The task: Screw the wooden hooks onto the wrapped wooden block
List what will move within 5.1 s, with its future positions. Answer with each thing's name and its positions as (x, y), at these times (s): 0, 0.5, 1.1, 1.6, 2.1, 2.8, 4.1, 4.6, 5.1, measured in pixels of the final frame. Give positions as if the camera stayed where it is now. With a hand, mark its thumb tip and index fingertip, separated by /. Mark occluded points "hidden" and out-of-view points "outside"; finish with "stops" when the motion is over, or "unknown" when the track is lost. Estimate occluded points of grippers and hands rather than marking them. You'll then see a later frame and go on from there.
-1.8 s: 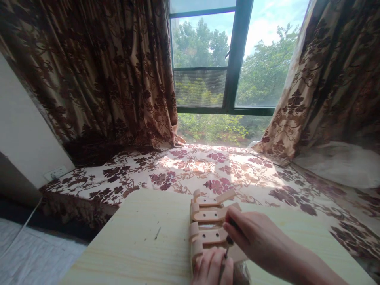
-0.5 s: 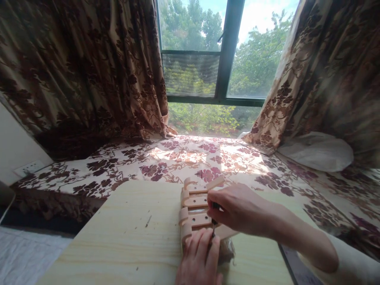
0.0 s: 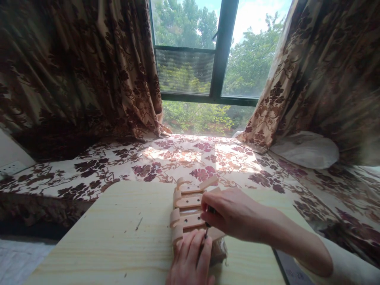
left hand: (212, 266)/(209, 239) (202, 253)/(211, 243) stops
right hand: (206, 213)/(213, 217) (203, 206)/(208, 210) (206, 212)/(213, 217) (204, 208)/(210, 213) (204, 209)/(210, 217) (208, 216)/(210, 216) (210, 214)/(213, 217) (214, 215)/(217, 220) (211, 215)/(216, 222)

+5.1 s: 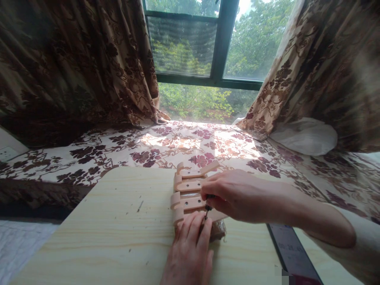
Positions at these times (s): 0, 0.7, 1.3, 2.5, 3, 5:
left hand: (201, 249)/(211, 221) (213, 250)/(209, 222) (214, 252)/(210, 223) (198, 249)/(210, 222) (207, 245)/(207, 221) (203, 233)/(210, 223)
right hand: (211, 198)/(215, 204) (205, 192)/(213, 199) (204, 194)/(210, 199) (209, 197)/(213, 198) (208, 198)/(211, 200) (208, 200)/(210, 205)

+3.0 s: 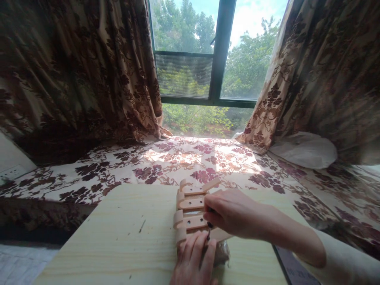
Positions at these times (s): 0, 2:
left hand: (212, 270)/(212, 242) (207, 255)/(215, 245)

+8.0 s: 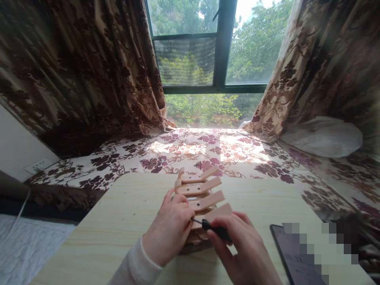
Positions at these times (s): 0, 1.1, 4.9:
black-handled screwdriver: (213, 228) (205, 216) (187, 211)
right hand: (215, 232)/(213, 234) (206, 216)/(203, 220) (188, 218)/(190, 213)

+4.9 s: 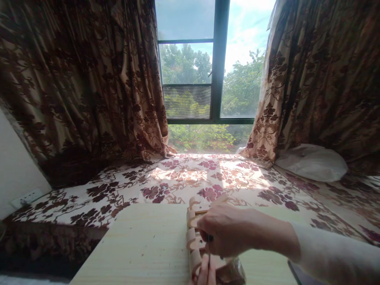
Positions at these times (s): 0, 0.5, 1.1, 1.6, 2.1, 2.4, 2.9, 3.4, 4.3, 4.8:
right hand: (213, 248)/(212, 243) (215, 245)/(218, 247) (217, 242)/(218, 244) (214, 240)/(217, 242) stops

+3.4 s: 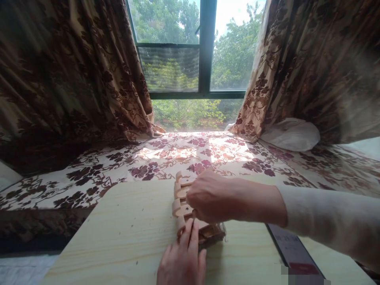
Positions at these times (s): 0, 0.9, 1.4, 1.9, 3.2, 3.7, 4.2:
black-handled screwdriver: (192, 211) (192, 216) (191, 215) hidden (195, 204) stops
thin dark screw: hidden hidden hidden hidden hidden (193, 226) (194, 235)

